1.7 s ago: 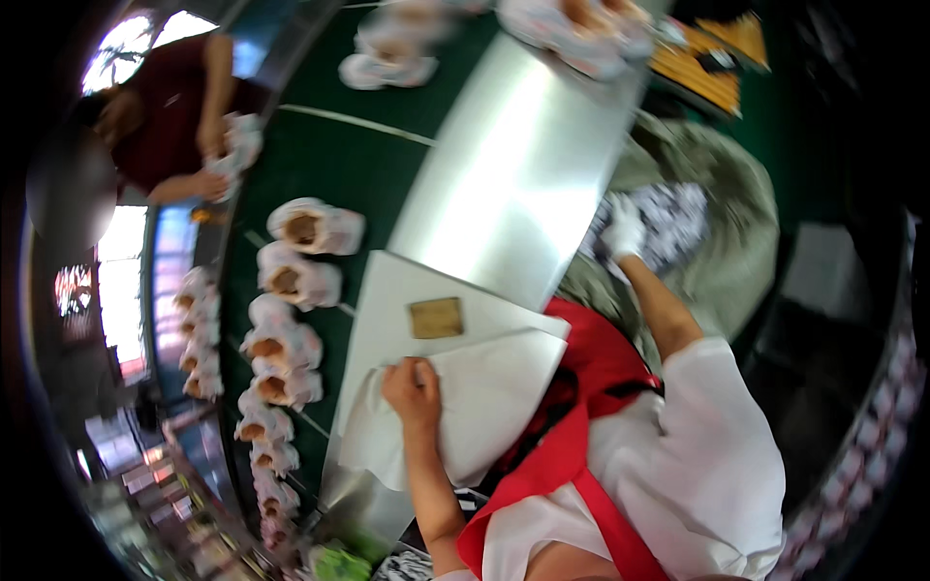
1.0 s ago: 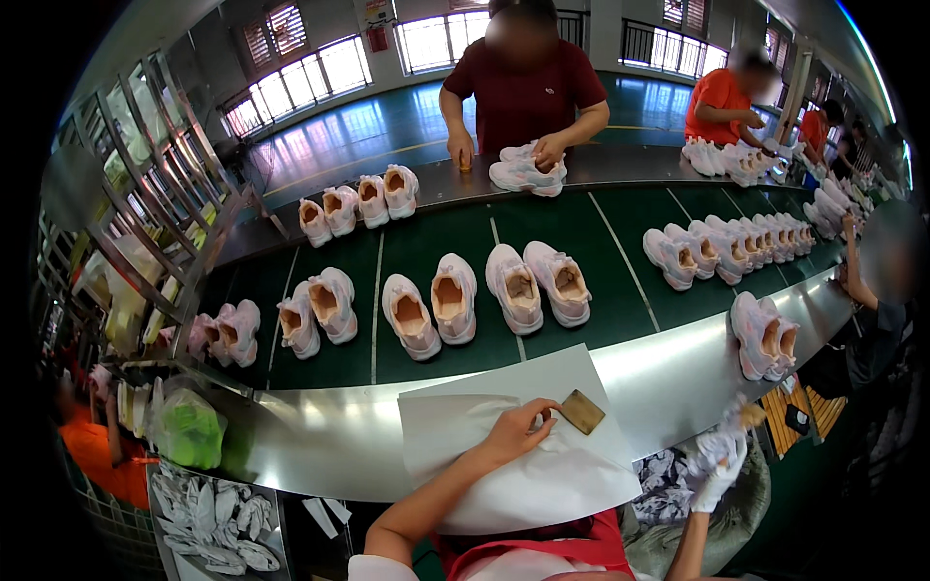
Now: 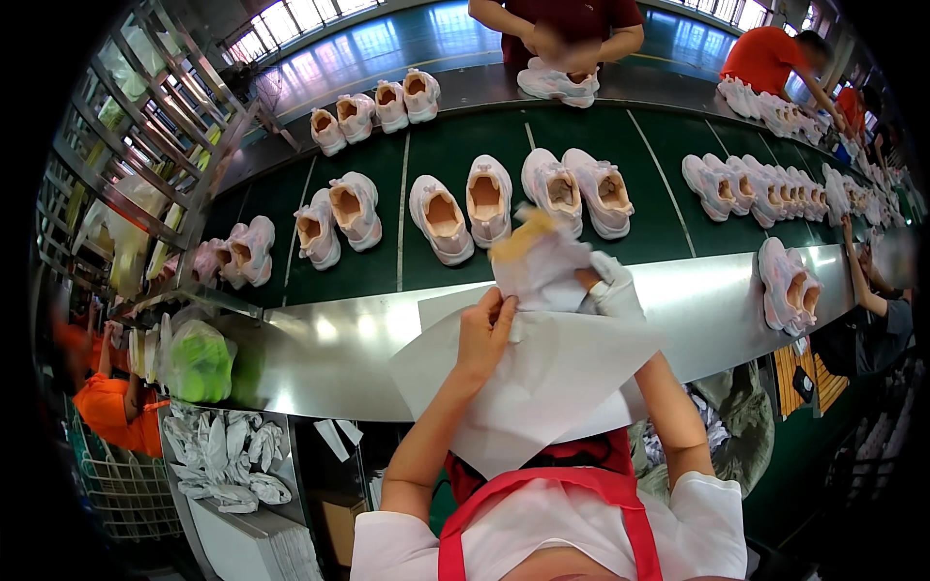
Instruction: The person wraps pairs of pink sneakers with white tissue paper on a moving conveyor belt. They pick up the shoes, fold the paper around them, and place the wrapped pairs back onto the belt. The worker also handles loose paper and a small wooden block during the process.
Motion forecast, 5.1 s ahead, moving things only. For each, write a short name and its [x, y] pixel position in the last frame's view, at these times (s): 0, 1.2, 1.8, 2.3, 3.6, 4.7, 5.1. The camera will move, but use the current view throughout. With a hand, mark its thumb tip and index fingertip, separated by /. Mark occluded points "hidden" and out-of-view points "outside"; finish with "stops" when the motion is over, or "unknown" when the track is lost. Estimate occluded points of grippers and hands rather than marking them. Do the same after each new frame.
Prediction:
white tissue paper sheet: [523, 381] [520, 381] [521, 369] [497, 344] [514, 373] [563, 432] [501, 388]
crumpled paper with brown patch: [541, 264] [543, 308] [552, 291] [509, 250] [558, 323] [610, 400] hidden
crumpled stuffing paper: hidden hidden hidden hidden hidden [691, 338] [543, 269]
left hand: [514, 298]/[512, 306] [524, 333]/[496, 342] [522, 306]/[504, 309] [486, 280]/[459, 298] [515, 296]/[492, 304] [561, 365]/[582, 298] [508, 313]/[500, 295]
right hand: [579, 273]/[573, 260] [571, 308]/[565, 295] [579, 306]/[568, 287] [637, 274]/[647, 238] [663, 435]/[667, 431] [684, 374]/[704, 331] [561, 315]/[592, 239]

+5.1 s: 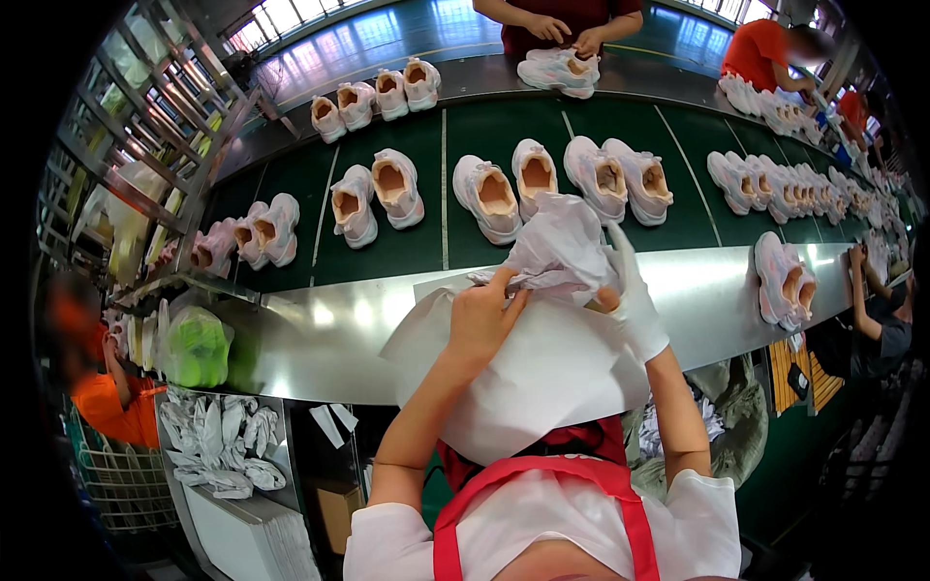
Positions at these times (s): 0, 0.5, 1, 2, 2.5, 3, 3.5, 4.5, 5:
white tissue paper sheet: [516, 370] [484, 357] [503, 359] [529, 359] [496, 304] [515, 360] [529, 304] [520, 292] [512, 265]
crumpled stuffing paper: [561, 250] [571, 229] [528, 264] [425, 257] [382, 242] hidden hidden hidden hidden
left hand: [523, 295]/[516, 276] [496, 292]/[501, 268] [520, 293]/[495, 218] [536, 295]/[510, 295] [469, 243]/[446, 215] [502, 257]/[448, 207] [547, 327]/[520, 283] [517, 260]/[531, 246] [531, 248]/[497, 219]
right hand: [582, 293]/[608, 222] [615, 226]/[608, 222] [544, 264]/[533, 234] [517, 279]/[507, 270] [620, 216]/[643, 156] [490, 323]/[496, 251] [524, 282]/[539, 249] [518, 322]/[548, 264] [497, 324]/[513, 268]

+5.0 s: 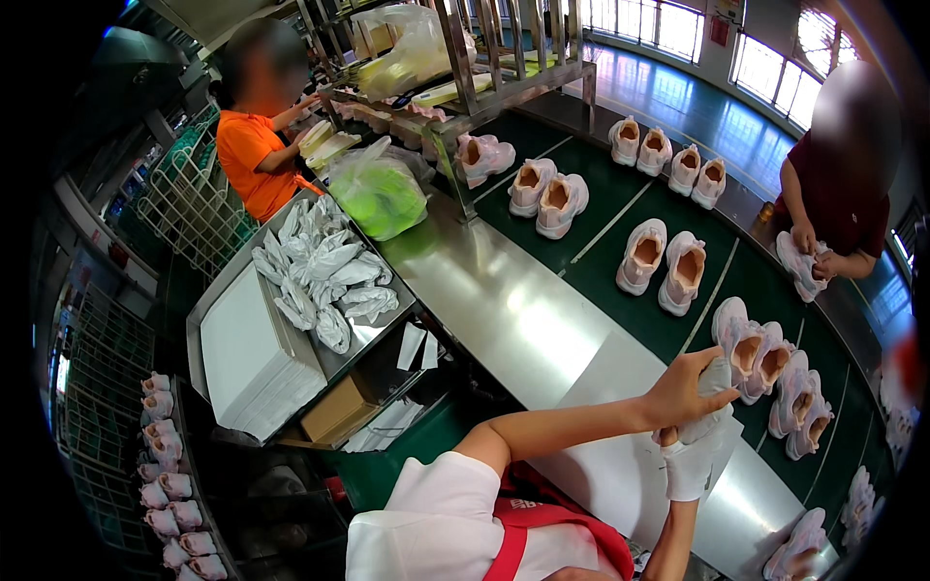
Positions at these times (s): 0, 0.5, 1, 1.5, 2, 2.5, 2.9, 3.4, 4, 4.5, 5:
small wooden block: [700, 470] [700, 470] [700, 470] [700, 470] [700, 470] [700, 470] [698, 463] [713, 462] [722, 491] stops
white tissue paper sheet: [708, 395] [710, 388] [782, 385] hidden hidden hidden hidden hidden hidden hidden hidden
white tissue paper sheet: [610, 399] [610, 399] [610, 399] [610, 399] [610, 399] [610, 399] [610, 399] [659, 433] [648, 486] [615, 465] [608, 454]
pair of pink sneakers: [661, 266] [661, 266] [661, 266] [661, 266] [661, 266] [675, 273] [677, 281] stops
left hand: [733, 397]/[726, 356] [734, 332]/[720, 353] [783, 348]/[783, 339] [780, 357]/[778, 355] [783, 359]/[787, 350] [673, 301]/[692, 282] [660, 464]/[693, 444] [663, 455]/[688, 449] [673, 454]/[668, 449] [669, 432]/[660, 432] [671, 418]/[671, 418]
right hand: [663, 423]/[701, 396] [685, 417]/[726, 385] [777, 402]/[790, 397] [762, 378]/[767, 376] [777, 370]/[780, 370] [760, 363]/[762, 357] [681, 471]/[717, 452] [701, 467]/[719, 456] [710, 490]/[726, 483] [671, 580]/[673, 579] [635, 571]/[640, 574]

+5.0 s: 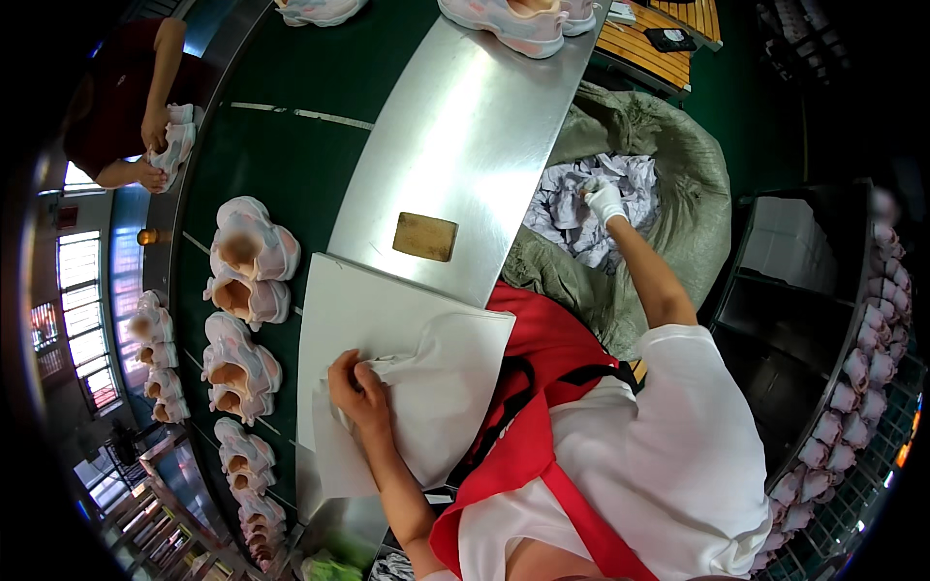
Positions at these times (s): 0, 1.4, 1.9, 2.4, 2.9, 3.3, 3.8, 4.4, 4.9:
white tissue paper sheet: [421, 395] [367, 521] outside [398, 465] [401, 423] [397, 422] [384, 498] outside [347, 561]
crumpled stuffing paper: [596, 196] [334, 283] [303, 427] [405, 367] [396, 363] [396, 366] [438, 380] [435, 377] [444, 406]
crumpled stuffing paper: hidden hidden hidden hidden hidden [530, 230] [587, 234] [295, 390] [287, 367]
left hand: [350, 360]/[352, 354] [356, 364]/[348, 359] [382, 429]/[363, 437] [310, 390]/[325, 397] [327, 370]/[339, 382] [325, 373]/[339, 387] [349, 374]/[328, 355] [339, 384]/[334, 368] [312, 401]/[320, 388]
right hand: [583, 194]/[588, 184] [374, 233]/[351, 226] [359, 416]/[337, 403] [501, 306]/[484, 303] [617, 232]/[648, 213] [545, 247]/[535, 234] [614, 192]/[614, 180] [337, 394]/[317, 366] [320, 319]/[313, 286]

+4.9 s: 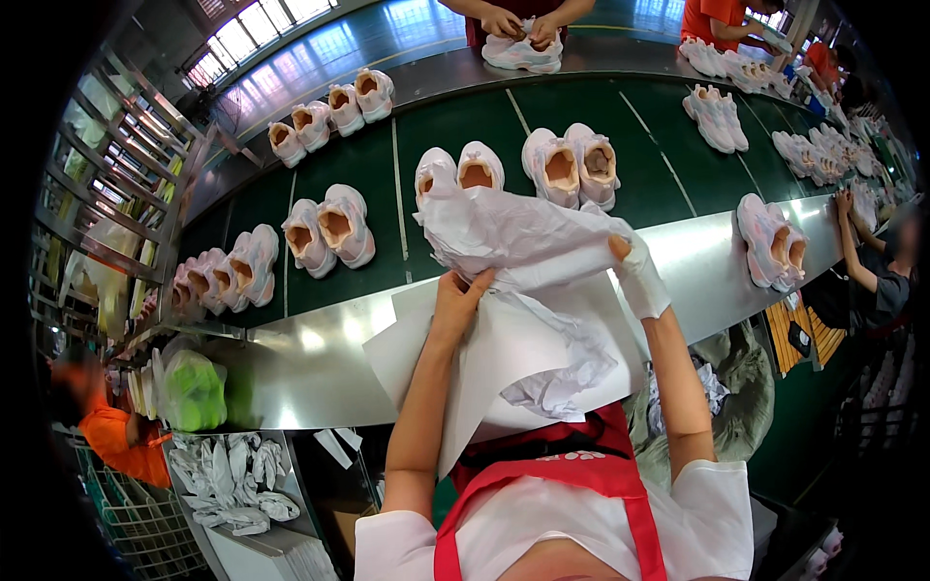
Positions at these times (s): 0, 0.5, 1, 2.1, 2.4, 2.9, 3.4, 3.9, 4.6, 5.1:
white tissue paper sheet: [487, 363] [476, 358] [516, 378] [474, 377] [499, 375] [537, 311] [487, 351] [505, 312] [471, 272] [543, 209]
crumpled stuffing paper: [567, 370] [569, 348] hidden hidden hidden hidden hidden hidden hidden hidden
crumpled stuffing paper: [516, 237] [531, 246] [554, 263] [512, 259] hidden hidden hidden hidden hidden hidden
left hand: [495, 271]/[496, 274] [482, 263]/[487, 266] [502, 280]/[512, 267] [483, 267]/[461, 234] [451, 264]/[460, 234] [534, 359]/[517, 307] [428, 272]/[515, 283] [457, 271]/[509, 270] [447, 240]/[457, 229] [512, 149]/[528, 169]
right hand: [605, 246]/[591, 230] [618, 247]/[610, 234] [582, 267]/[577, 253] [487, 360]/[506, 248] [491, 363]/[482, 275] [523, 312]/[532, 260] [507, 408]/[507, 402] [502, 334]/[507, 288] [462, 311]/[481, 242] [556, 246]/[572, 217]

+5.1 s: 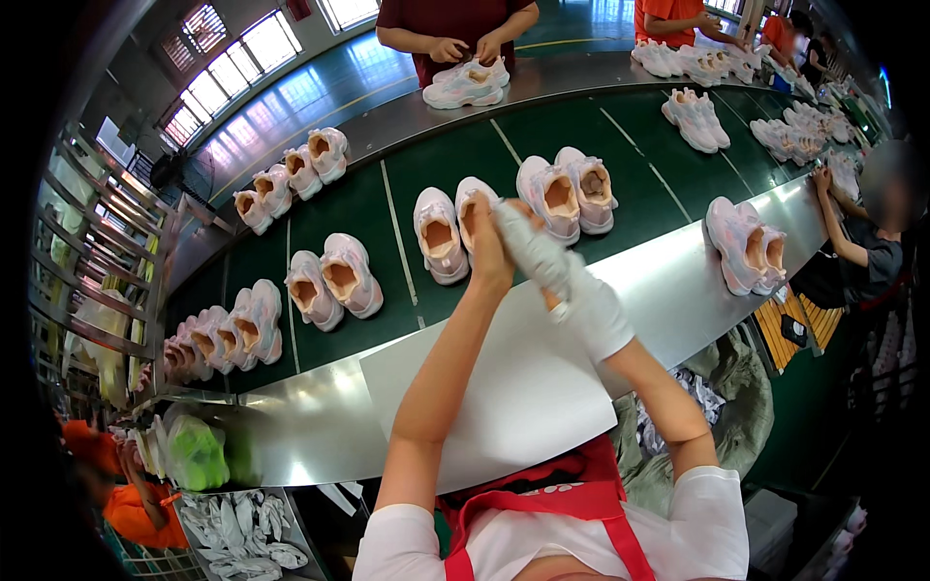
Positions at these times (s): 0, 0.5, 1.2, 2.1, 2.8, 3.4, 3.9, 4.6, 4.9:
pair of pink sneakers: [458, 229] [458, 229] [458, 229] [458, 229] [458, 229] [458, 229] [458, 229] [461, 226] [479, 215]
pair of pink sneakers: [254, 324] [254, 324] [254, 324] [270, 315] [238, 384] [245, 433] [237, 434] [234, 446] [234, 446]
left hand: [496, 194]/[515, 212] [558, 172]/[550, 174] [578, 189]/[569, 163] [270, 314]/[240, 316] [220, 394]/[206, 401] [230, 445]/[216, 443] [228, 419]/[208, 408] [344, 287]/[328, 280] [352, 283]/[338, 278]
right hand: [550, 286]/[562, 256] [566, 215]/[570, 203] [566, 220]/[572, 215] [436, 577]/[437, 530] [398, 430]/[388, 428] [425, 409]/[423, 407] [421, 413]/[415, 410] [479, 264]/[476, 248] [505, 240]/[508, 212]

